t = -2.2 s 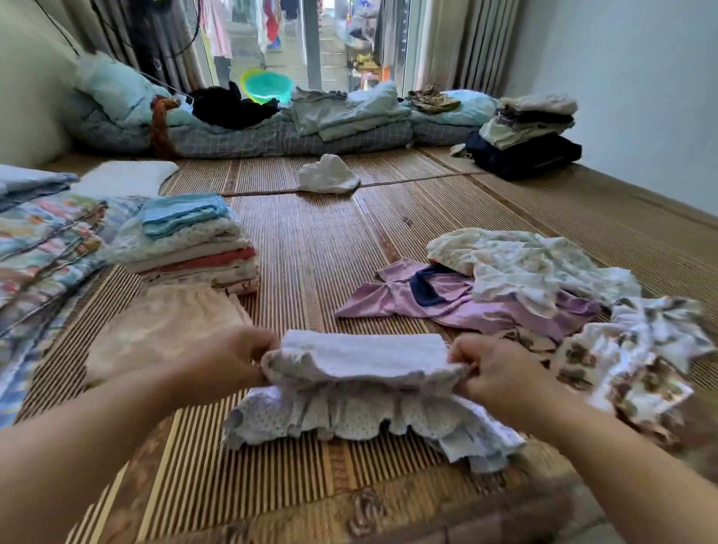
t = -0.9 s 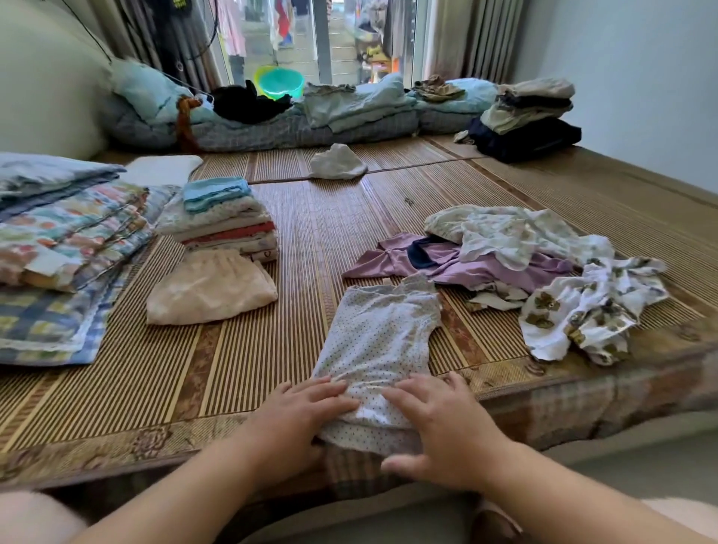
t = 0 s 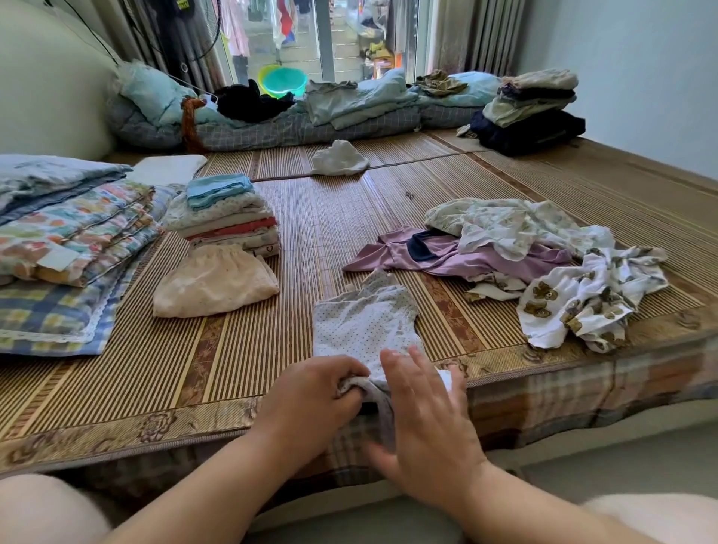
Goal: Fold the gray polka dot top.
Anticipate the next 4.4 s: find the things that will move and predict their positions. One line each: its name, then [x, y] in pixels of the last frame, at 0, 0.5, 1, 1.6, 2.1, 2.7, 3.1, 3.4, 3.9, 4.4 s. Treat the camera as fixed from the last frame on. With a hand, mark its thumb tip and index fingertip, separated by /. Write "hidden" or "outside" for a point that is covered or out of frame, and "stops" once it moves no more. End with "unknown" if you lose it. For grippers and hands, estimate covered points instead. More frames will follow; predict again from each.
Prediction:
gray polka dot top: [366, 339] [359, 327] [375, 324] [362, 232] [366, 290] [358, 309] [356, 321] [367, 321] [359, 323] [259, 269]
left hand: [365, 385]/[374, 374] [363, 362]/[369, 349] [333, 305]/[341, 302] [317, 128]/[312, 136] [318, 293]/[324, 289] [320, 253]/[323, 257] [335, 317]/[322, 284] [333, 320]/[323, 282] [329, 314]/[326, 279] [227, 262]/[231, 226]
right hand: [362, 450]/[381, 354] [360, 403]/[381, 325] [418, 314]/[393, 289] [409, 140]/[402, 150] [409, 285]/[384, 283] [386, 255]/[384, 254] [364, 301]/[371, 298] [384, 258]/[380, 249] [362, 296]/[375, 300] [287, 235]/[286, 229]

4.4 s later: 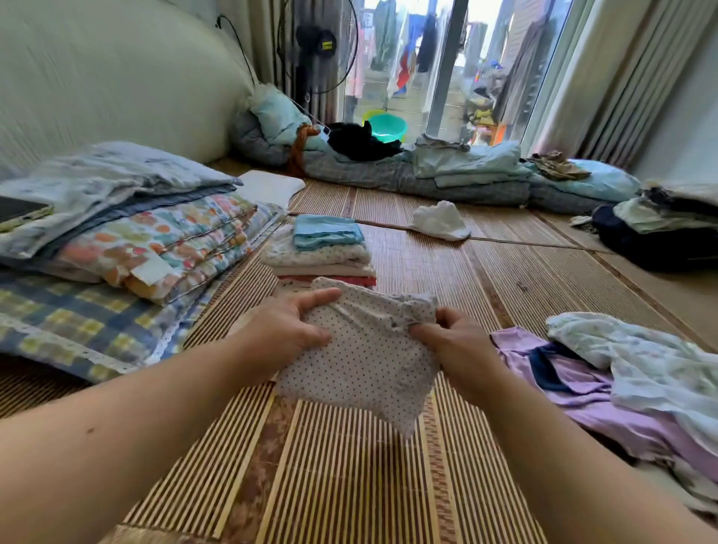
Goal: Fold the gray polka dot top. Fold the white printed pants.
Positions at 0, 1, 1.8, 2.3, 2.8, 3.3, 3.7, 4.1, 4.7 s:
gray polka dot top: [361, 353] [309, 345] stops
white floral printed pants: [634, 359] [634, 359] [691, 371] outside [552, 402] [564, 385] [578, 478] [567, 534] outside
left hand: [330, 339]/[346, 294] [305, 343]/[298, 286] [707, 439]/[684, 395] [673, 494]/[706, 534] [343, 523]/[324, 505] [554, 452]/[539, 399] [576, 427]/[544, 359] [553, 498]/[571, 508] outside/[645, 446]
right hand: [410, 325]/[409, 315] [349, 330]/[378, 285] outside [697, 462]/outside [582, 471]/[589, 411] [594, 425]/[568, 417] outside [600, 472]/[583, 407] outside

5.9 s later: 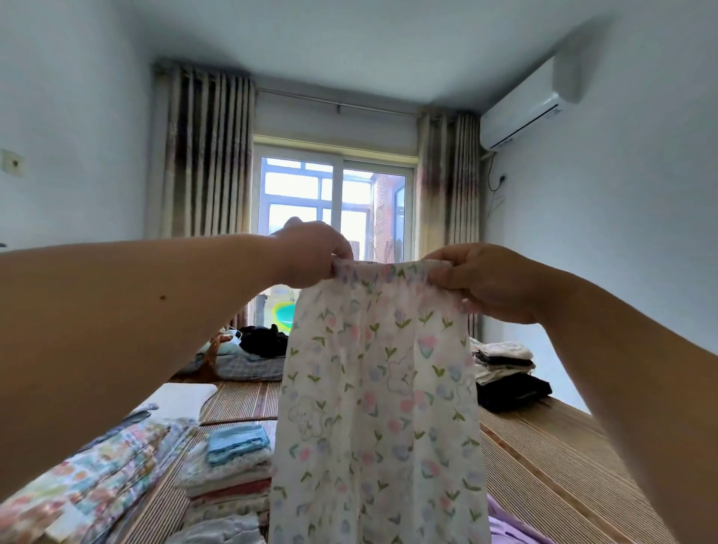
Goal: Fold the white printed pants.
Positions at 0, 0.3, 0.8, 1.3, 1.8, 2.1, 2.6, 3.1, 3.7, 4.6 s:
white floral printed pants: [381, 415] [393, 416] [412, 434] [406, 478] [391, 358] [386, 442] outside outside outside outside
left hand: [340, 261]/[348, 266] [375, 275]/[388, 268] [395, 325]/[391, 303] [382, 361]/[379, 373] [383, 297]/[376, 308] [367, 426]/[354, 437] outside outside outside outside
right hand: [424, 270]/[415, 280] [401, 286]/[388, 282] [407, 278]/[409, 275] [425, 362]/[422, 360] [424, 306]/[418, 300] [409, 431]/[406, 429] outside outside outside outside

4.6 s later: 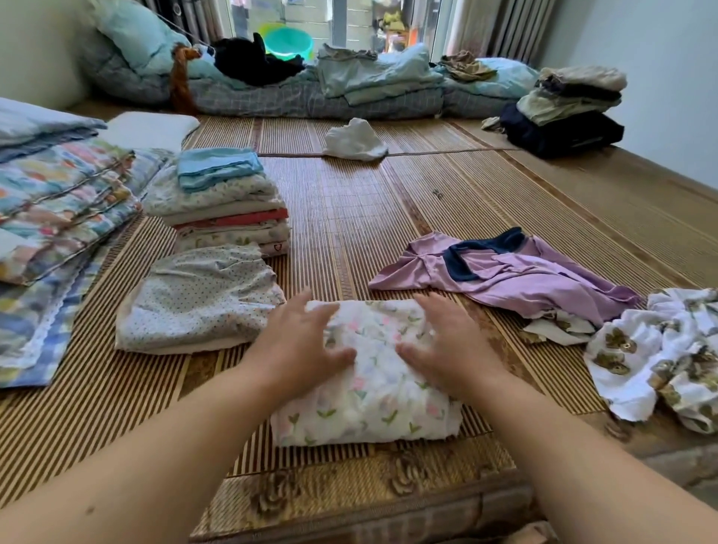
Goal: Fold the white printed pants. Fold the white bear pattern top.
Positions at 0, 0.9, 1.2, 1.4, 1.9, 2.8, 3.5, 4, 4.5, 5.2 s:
white floral printed pants: [370, 376] [361, 425] [381, 398] [380, 401] [349, 293] [244, 311] [215, 286] stops
white bear pattern top: [660, 359] [660, 359] [660, 359] [660, 359] [660, 359] [660, 359] [660, 359] [686, 338] outside outside
left hand: [363, 346]/[341, 294] [335, 419]/[266, 342] [351, 421]/[314, 328] [334, 412]/[316, 332] [267, 303]/[259, 231] [192, 298]/[182, 256] [459, 371]/[480, 311] [580, 321]/[584, 281] [682, 357]/[658, 306] [606, 309]/[570, 231]
right hand: [394, 336]/[413, 289] [358, 390]/[383, 381] [385, 391]/[402, 340] [382, 429]/[395, 357] [338, 318]/[376, 224] [202, 297]/[227, 242] [490, 314]/[513, 264] [617, 376]/[640, 339] outside outside

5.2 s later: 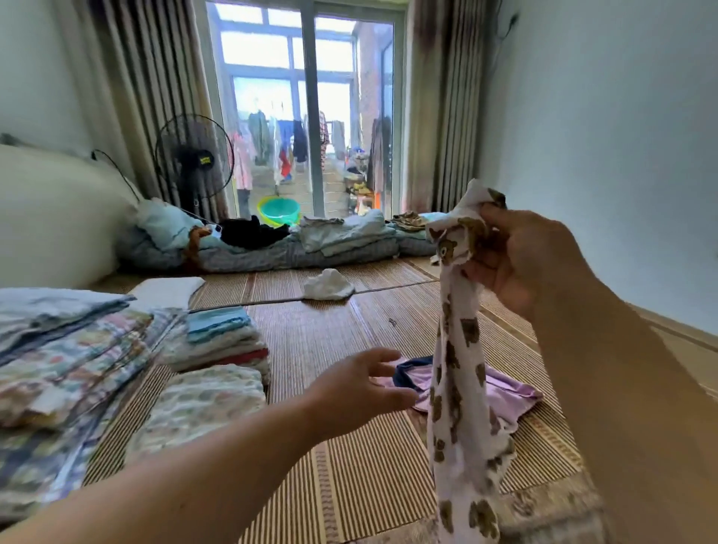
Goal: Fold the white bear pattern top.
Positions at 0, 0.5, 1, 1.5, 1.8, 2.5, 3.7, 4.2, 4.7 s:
white bear pattern top: [463, 370] [421, 391] [378, 480] [393, 413] [395, 372] [363, 363] [402, 422] [406, 437] [408, 437]
left hand: [417, 397]/[409, 355] [332, 356]/[325, 349] [362, 313]/[377, 313] [348, 266]/[350, 267] [314, 233]/[312, 244] [226, 225]/[225, 232] [339, 353]/[338, 361] [317, 453]/[316, 439] [318, 446]/[307, 448]
right hand: [475, 205]/[463, 211] [535, 226]/[531, 227] [360, 362]/[363, 347] [427, 321]/[422, 332] [408, 304]/[417, 302] [507, 309]/[500, 304] [459, 349]/[459, 348] [490, 432]/[496, 418] [522, 466]/[530, 459]

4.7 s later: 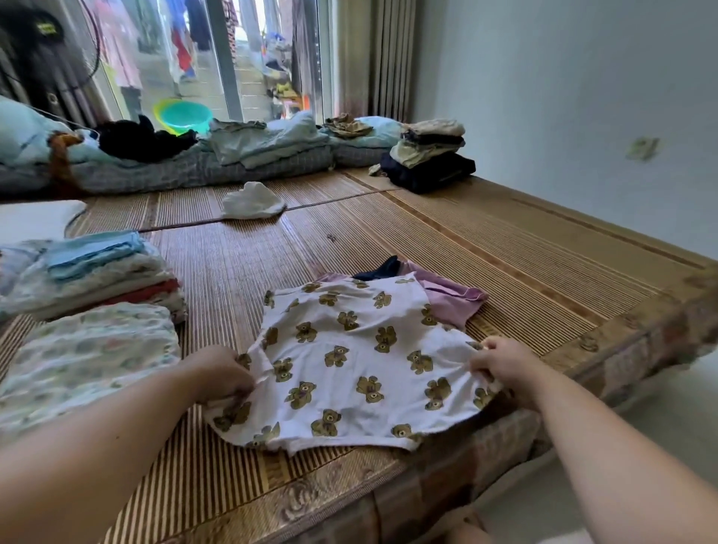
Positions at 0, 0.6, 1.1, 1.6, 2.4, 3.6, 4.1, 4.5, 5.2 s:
white bear pattern top: [353, 359] [357, 360] [349, 360] [357, 363] [350, 364] [353, 363] [344, 371] [355, 432] [339, 403]
left hand: [249, 385]/[237, 388] [238, 351]/[227, 344] [202, 351]/[197, 364] [312, 352]/[318, 351] [290, 362]/[295, 364] [267, 416]/[293, 403] [247, 452]/[255, 457] [215, 499]/[191, 522] [259, 371]/[264, 350]
right hand: [471, 372]/[480, 364] [497, 340]/[497, 355] [492, 328]/[492, 346] [417, 333]/[421, 355] [420, 350]/[421, 353] [444, 448]/[416, 405] [453, 411]/[448, 428] [517, 419]/[521, 427] [409, 322]/[409, 318]

